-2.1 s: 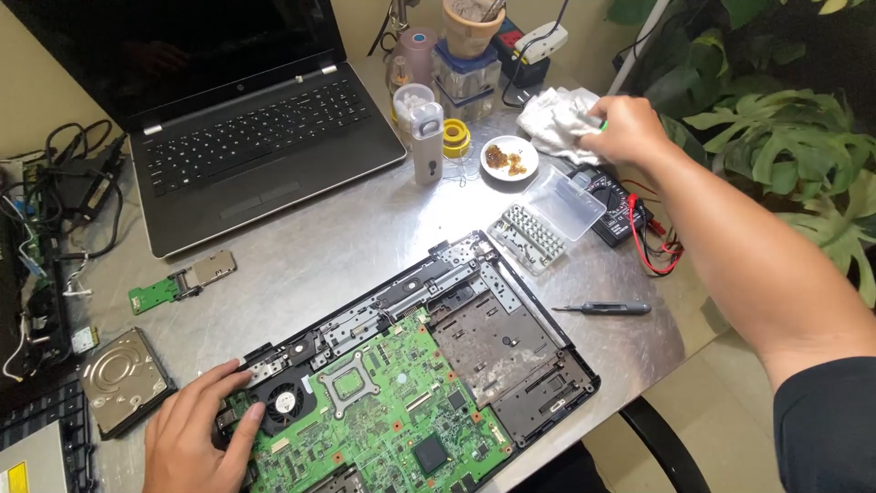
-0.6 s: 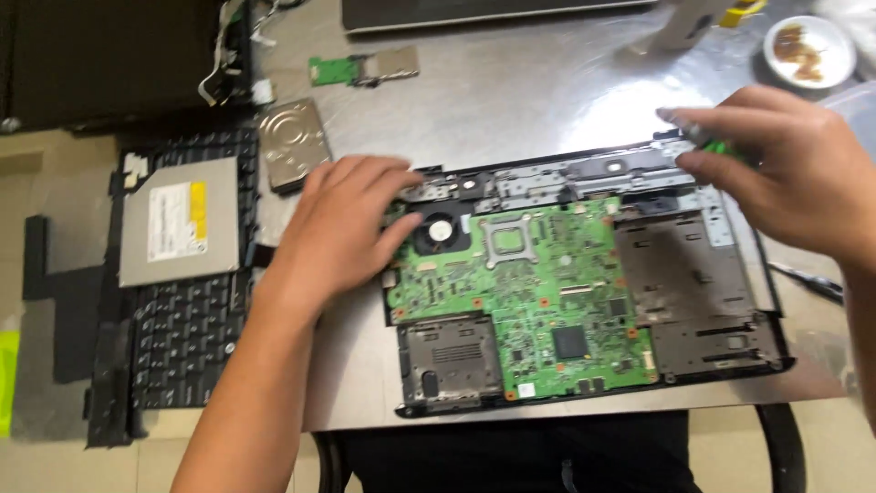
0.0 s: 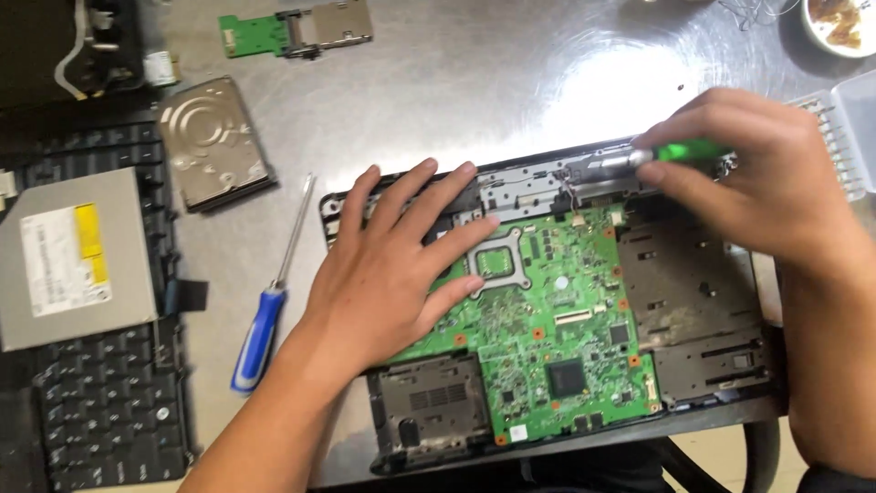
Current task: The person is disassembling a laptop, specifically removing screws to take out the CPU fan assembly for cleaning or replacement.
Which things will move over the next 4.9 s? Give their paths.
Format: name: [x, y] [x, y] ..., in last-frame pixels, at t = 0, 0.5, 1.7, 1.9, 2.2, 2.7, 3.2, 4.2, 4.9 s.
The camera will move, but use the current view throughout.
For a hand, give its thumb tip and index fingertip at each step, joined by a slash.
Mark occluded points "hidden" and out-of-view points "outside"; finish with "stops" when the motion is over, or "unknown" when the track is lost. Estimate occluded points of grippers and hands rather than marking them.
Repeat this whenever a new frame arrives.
green-handled precision screwdriver: [664, 153] [668, 179] [652, 198] [658, 200] [647, 210] [646, 211] [633, 218] [632, 218] [639, 222]
left hand: [479, 281]/[491, 222] [482, 282]/[501, 218] [561, 267]/[569, 217] [565, 267]/[571, 217] [558, 275]/[571, 215] [558, 272]/[570, 215] [558, 275]/[569, 218] [564, 271]/[572, 219] [560, 273]/[578, 216]
right hand: [643, 171]/[645, 146] [654, 200]/[659, 176] [646, 200]/[642, 186] [650, 205]/[648, 190] [640, 208]/[665, 202] [642, 209]/[676, 209] [645, 218]/[669, 219] [644, 217]/[671, 223] [642, 228]/[654, 219]

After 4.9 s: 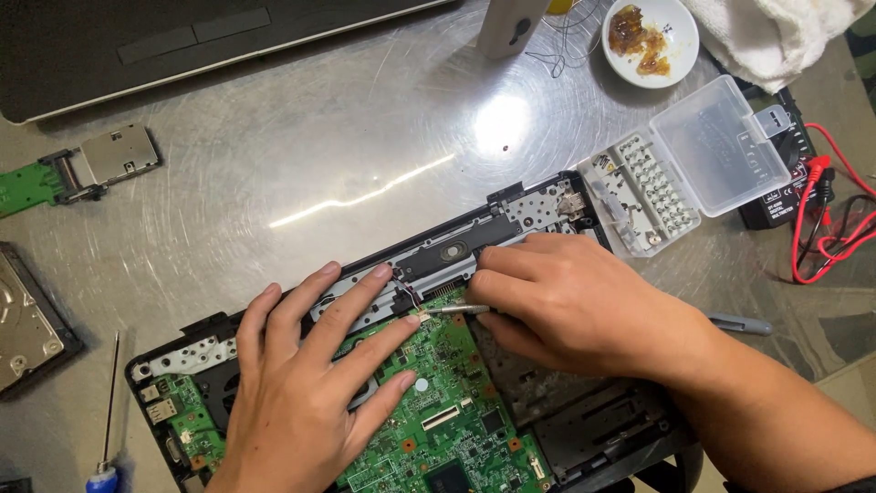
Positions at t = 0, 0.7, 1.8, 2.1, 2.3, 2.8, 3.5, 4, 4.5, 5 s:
green-handled precision screwdriver: [479, 308] [477, 310] [463, 294] [508, 267] [507, 270] [509, 266] [514, 266] [511, 263] [507, 286] [438, 372]
left hand: [412, 377]/[414, 317] [410, 375]/[414, 316] [411, 371]/[405, 313] [410, 370]/[402, 320] [410, 370]/[405, 320] [409, 368]/[403, 318] [408, 367]/[404, 322] [408, 366]/[405, 317] [408, 369]/[397, 316] [400, 384]/[384, 376]
right hand: [483, 313]/[491, 303] [480, 317]/[487, 304] [482, 295]/[469, 281] [491, 280]/[468, 274] [484, 283]/[462, 278] [478, 286]/[467, 277] [487, 285]/[466, 275] [478, 286]/[464, 272] [478, 315]/[448, 293] [446, 377]/[423, 351]

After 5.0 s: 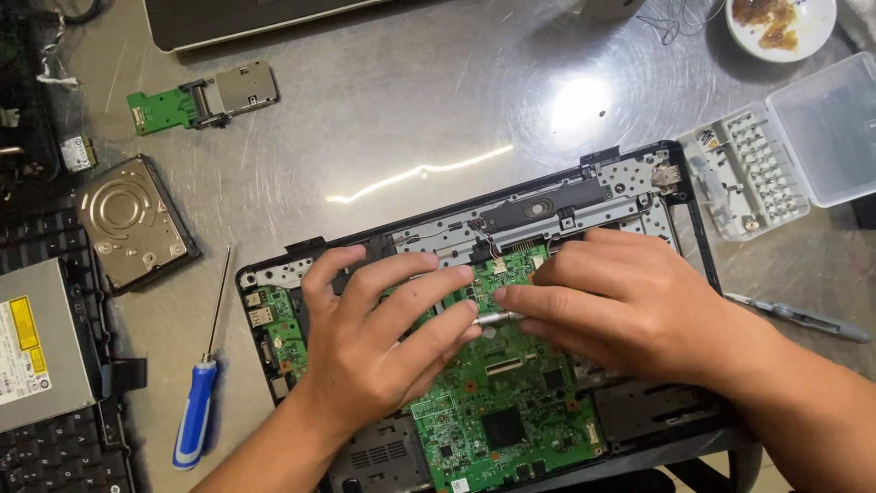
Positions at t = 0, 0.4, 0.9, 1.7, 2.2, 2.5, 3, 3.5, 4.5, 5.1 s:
green-handled precision screwdriver: [517, 315] [571, 286] [606, 219] [601, 227] [602, 218] [593, 227] [604, 216] [623, 195] [584, 280] [589, 289]
left hand: [481, 319]/[466, 311] [475, 307]/[460, 310] [467, 301]/[471, 272] [471, 305]/[482, 267] [471, 304]/[482, 268] [471, 303]/[487, 265] [472, 304]/[471, 244] [393, 326]/[354, 370] [416, 257]/[408, 237] [398, 242]/[420, 254]
right hand: [524, 321]/[505, 293] [536, 304]/[516, 283] [563, 240]/[552, 227] [546, 251]/[535, 235] [566, 234]/[548, 230] [547, 250]/[535, 239] [559, 231]/[550, 213] [598, 195]/[591, 170] [528, 275]/[535, 249] [532, 282]/[538, 260]

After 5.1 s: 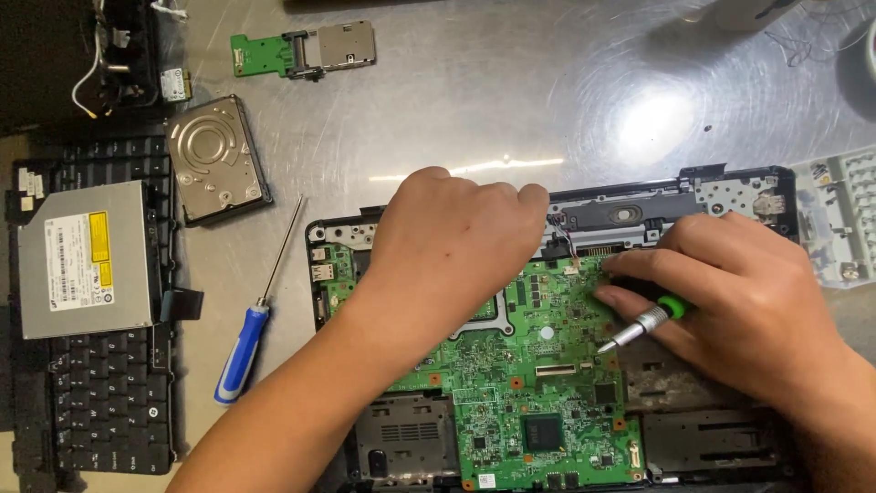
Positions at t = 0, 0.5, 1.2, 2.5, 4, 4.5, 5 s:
green-handled precision screwdriver: [668, 308] [636, 295] [648, 263] [634, 287] [653, 280] stops
thin speaker cable with white connector: [568, 241] [567, 241] [569, 237] [565, 244] [556, 218] stops
left hand: [469, 225]/[492, 240] [480, 227]/[505, 227] [540, 227]/[519, 218] [539, 228]/[528, 233] [542, 210]/[531, 208] [546, 205]/[535, 200] [540, 216]/[533, 211]
right hand: [604, 290]/[615, 269] [581, 278]/[596, 257] [601, 267]/[600, 247] [571, 270]/[583, 252] [590, 253]/[599, 239] stops

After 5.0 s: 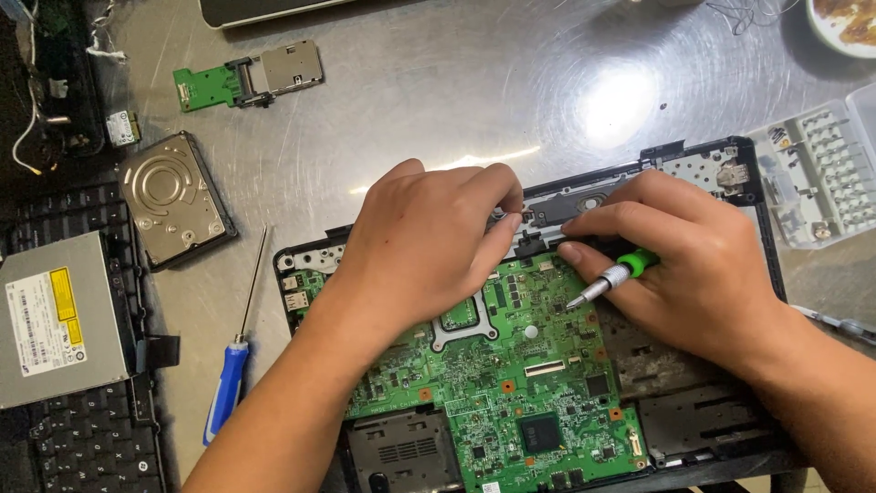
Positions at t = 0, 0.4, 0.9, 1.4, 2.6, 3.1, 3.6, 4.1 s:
green-handled precision screwdriver: [630, 267] [629, 264] [581, 258] [556, 233] [554, 227] [554, 224] [569, 210] [631, 92]
thin speaker cable with white connector: [527, 218] [525, 234] [526, 234] [534, 220] [543, 210] [538, 211] [544, 205] [538, 222]
left hand: [510, 216]/[503, 212] [475, 235]/[487, 208] [478, 220]/[461, 231] [449, 218]/[467, 225] [442, 224]/[468, 221] [452, 234]/[477, 218] [486, 226]/[477, 226] [419, 230]/[422, 185]
right hand: [568, 245]/[574, 227] [569, 242]/[573, 225] [539, 239]/[529, 197] [548, 227]/[528, 215] [542, 224]/[528, 224] [518, 215]/[520, 206] [521, 216]/[525, 163] [619, 106]/[629, 82]

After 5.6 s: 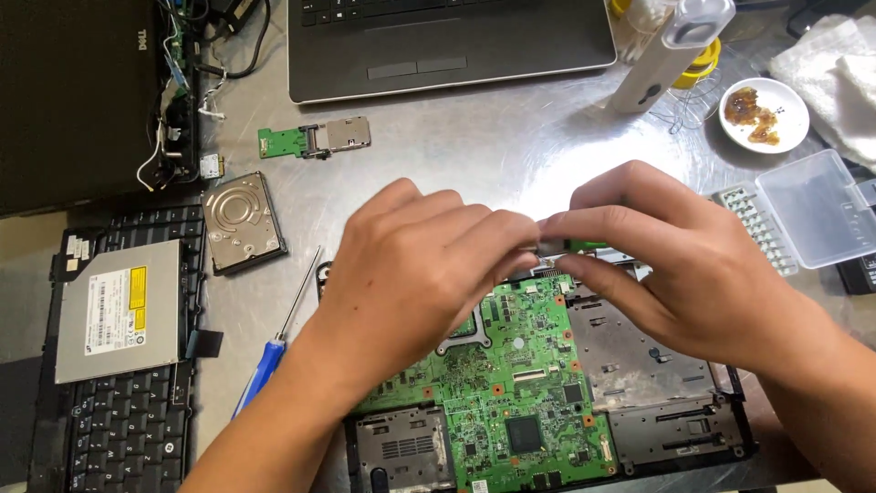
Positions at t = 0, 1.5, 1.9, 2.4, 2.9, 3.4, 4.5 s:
green-handled precision screwdriver: [575, 245] [804, 345] [828, 457] hidden hidden hidden hidden
blue-handled screwdriver: [278, 341] [258, 357] [361, 440] [637, 264] [390, 206] [392, 209] [404, 204]
left hand: [537, 251]/[526, 233] [262, 369]/[247, 341] [367, 454]/[348, 397] [422, 289]/[430, 262] [396, 285]/[397, 257] [407, 284]/[393, 265] [410, 284]/[396, 259]
right hand: [562, 265]/[546, 223] [761, 302]/[793, 267] [622, 455]/[602, 442] [653, 302]/[665, 249] [389, 227]/[404, 128] [396, 228]/[401, 138] [414, 217]/[416, 124]

